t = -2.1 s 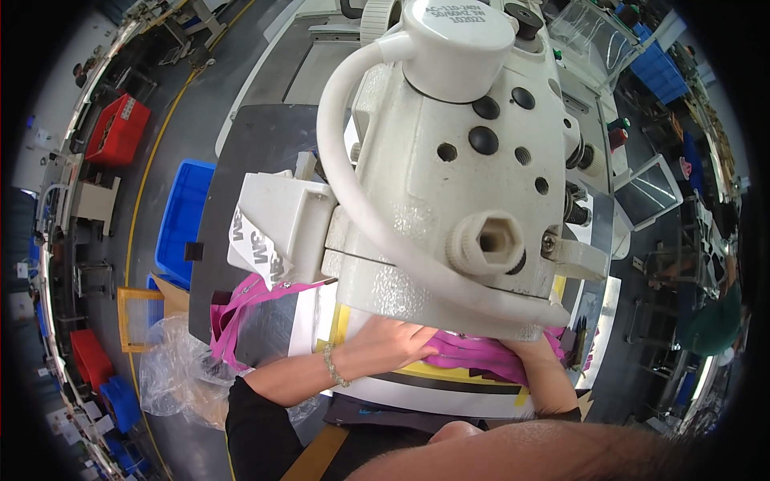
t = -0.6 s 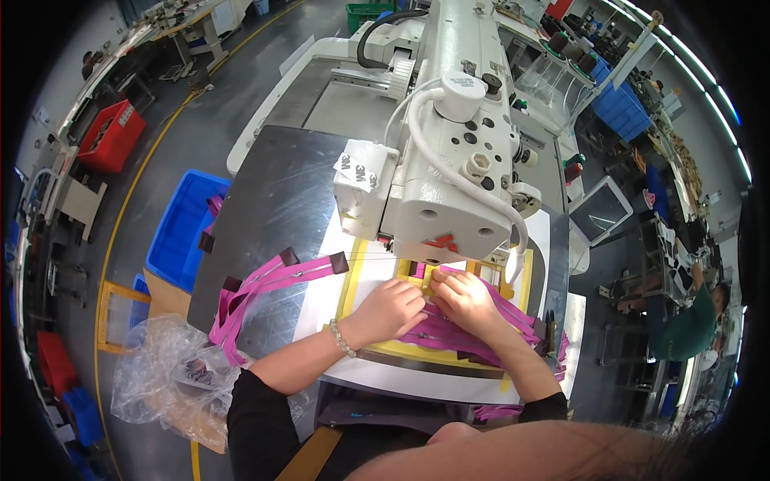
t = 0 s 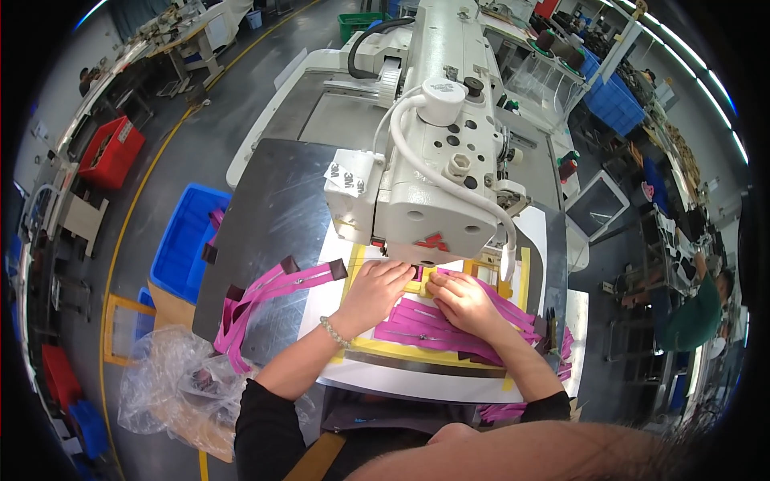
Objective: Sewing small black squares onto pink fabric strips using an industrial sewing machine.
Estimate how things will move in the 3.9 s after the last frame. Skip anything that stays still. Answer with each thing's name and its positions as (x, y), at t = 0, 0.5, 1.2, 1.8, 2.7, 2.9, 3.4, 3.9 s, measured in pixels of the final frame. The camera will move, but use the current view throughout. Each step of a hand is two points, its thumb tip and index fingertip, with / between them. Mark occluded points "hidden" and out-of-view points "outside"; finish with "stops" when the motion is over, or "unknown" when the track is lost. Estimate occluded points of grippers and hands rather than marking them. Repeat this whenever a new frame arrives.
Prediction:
right hand: (439, 299)/(432, 288) (440, 300)/(431, 288) (443, 301)/(430, 289) (424, 294)/(421, 270) (421, 296)/(420, 270) (420, 296)/(420, 272) (426, 300)/(425, 286) (429, 299)/(426, 287)

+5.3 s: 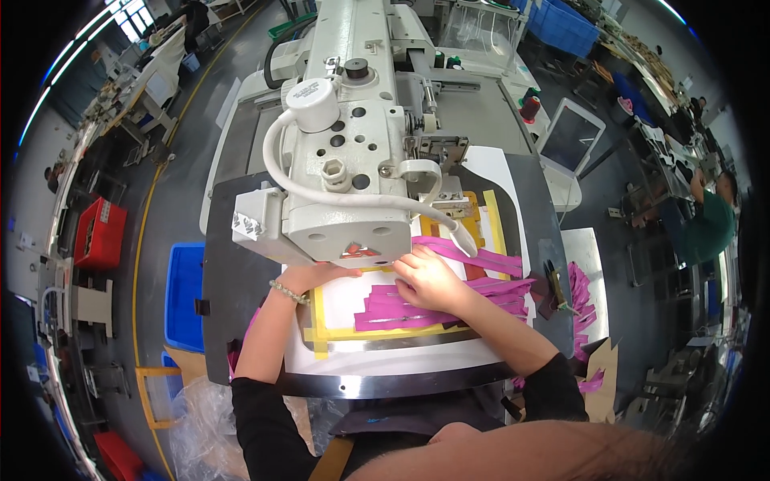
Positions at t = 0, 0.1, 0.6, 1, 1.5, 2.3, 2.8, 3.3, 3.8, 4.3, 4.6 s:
pink zipper strip: (479, 257) (483, 256) (481, 252) (475, 258) (499, 273) (493, 273) (429, 257) (477, 278) (487, 281) (503, 275) (492, 278)
left hand: (361, 277)/(353, 256) (369, 277)/(363, 252) (373, 275)/(366, 255) (370, 284)/(354, 251) (381, 292)/(359, 273) (385, 291)/(365, 285) (385, 291)/(370, 284) (386, 289)/(379, 286) (384, 287)/(375, 274) (391, 289)/(386, 268) (386, 288)/(376, 272)
right hand: (404, 282)/(393, 265) (410, 279)/(400, 263) (413, 278)/(404, 262) (414, 283)/(403, 272) (411, 279)/(403, 260) (420, 268)/(420, 256) (405, 267)/(409, 259) (387, 267)/(396, 258) (398, 286)/(407, 280) (430, 267)/(433, 258) (417, 271)/(419, 262)

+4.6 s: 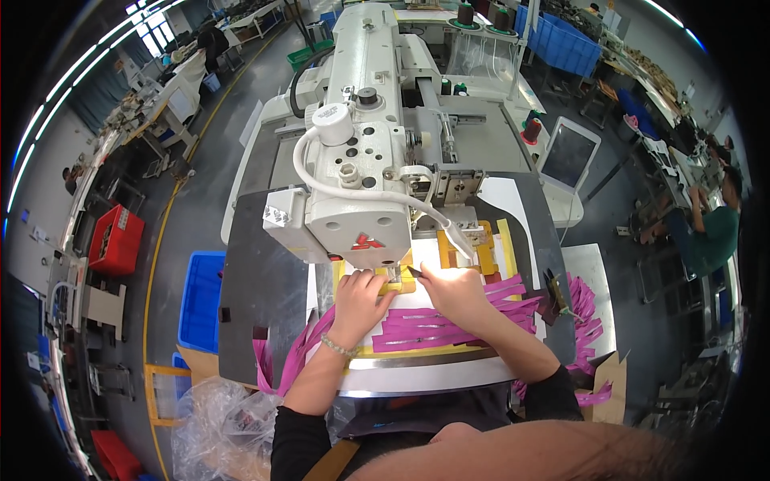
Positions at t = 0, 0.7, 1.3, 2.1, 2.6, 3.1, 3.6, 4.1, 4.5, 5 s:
pink zipper strip: (496, 290) (396, 323) (400, 329) (402, 326) (378, 334) (297, 333) (287, 325) stops
pink zipper strip: (307, 340) (307, 340) (307, 340) (307, 340) (307, 340) (293, 331) (262, 306) (250, 292) (258, 289) (258, 289)
pink zipper strip: (292, 349) (292, 349) (292, 349) (292, 349) (292, 349) (244, 331) (217, 319) (231, 282) stops
left hand: (394, 296)/(385, 281) (376, 281)/(383, 294) (378, 284)/(388, 298) (399, 297)/(390, 310) (367, 277)/(358, 282) (296, 349)/(263, 308) (222, 320)/(186, 311) (286, 298)/(278, 282) (427, 334)/(427, 305) (423, 333)/(424, 311)
right hand: (423, 279)/(424, 271) (393, 308)/(385, 316) (397, 313)/(391, 325) (412, 349)/(429, 338) (440, 407)/(397, 380) (428, 400)/(390, 375) (441, 390)/(411, 367) (435, 328)/(427, 320) (478, 278)/(480, 271) (469, 305)/(474, 282)

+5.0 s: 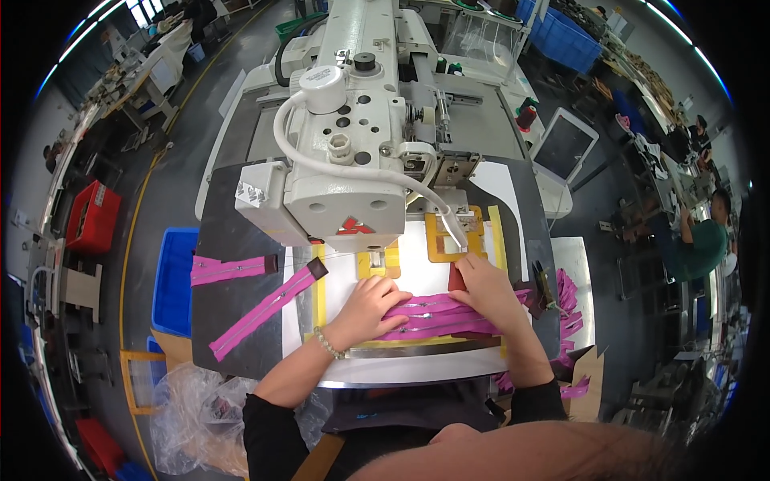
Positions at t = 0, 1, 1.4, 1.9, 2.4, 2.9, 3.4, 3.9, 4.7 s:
small black square with red backing: (456, 278) (445, 271) (400, 307) (412, 317) (405, 298) (394, 295) stops
left hand: (406, 322)/(408, 298) (402, 311)/(405, 294) (395, 309)/(402, 298) (401, 325)/(409, 319) (409, 313)/(402, 306) (391, 293)/(381, 292) (394, 300)/(378, 286) (390, 296)/(381, 297) (390, 294)/(383, 295)
right hand: (454, 294)/(460, 270) (453, 278)/(449, 269) (413, 310)/(408, 305) (416, 304)/(412, 308) (413, 293)/(414, 290) (397, 307)/(393, 292) (396, 302)/(395, 295) stops

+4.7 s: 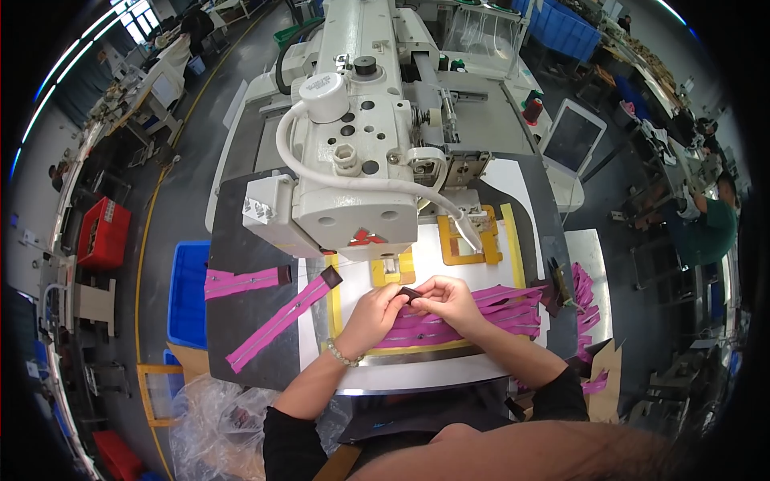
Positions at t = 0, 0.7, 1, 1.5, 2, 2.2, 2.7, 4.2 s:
right hand: (415, 303)/(414, 297) (415, 304)/(413, 296) (414, 304)/(413, 297) (413, 302)/(412, 297) (414, 303)/(414, 300) (415, 304)/(413, 300) (413, 313)/(418, 314) (411, 306)/(416, 308)

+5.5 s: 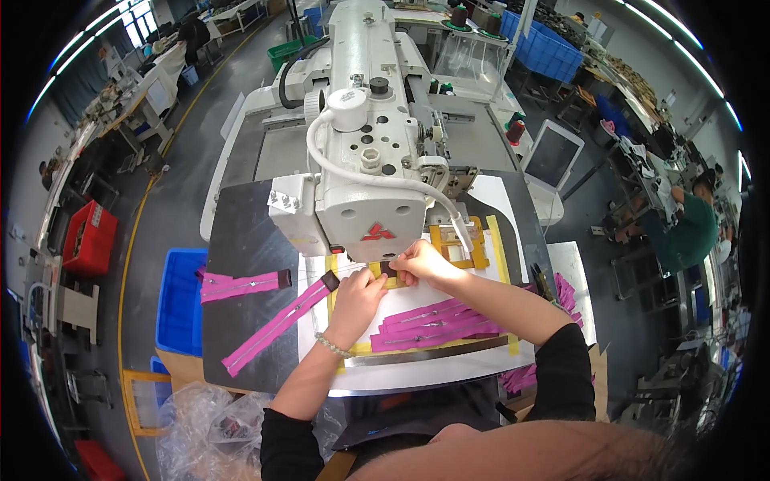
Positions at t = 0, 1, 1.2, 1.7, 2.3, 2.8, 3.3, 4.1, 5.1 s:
pink zipper strip: hidden hidden hidden hidden hidden hidden (461, 311) (436, 266) (449, 269)
left hand: (387, 294)/(387, 279) (383, 300)/(383, 274) (382, 303)/(383, 279) (382, 306)/(384, 284) (380, 303)/(382, 282) (382, 301)/(385, 277) (381, 298)/(384, 276) (373, 286)/(384, 269) (366, 289)/(378, 266)
right hand: (390, 264)/(397, 272) (416, 289)/(397, 272) (417, 293)/(398, 275) (418, 299)/(400, 282) (418, 295)/(397, 278) (419, 283)/(418, 276) (443, 326)/(442, 314) (441, 269)/(420, 257) (414, 220)/(407, 218)

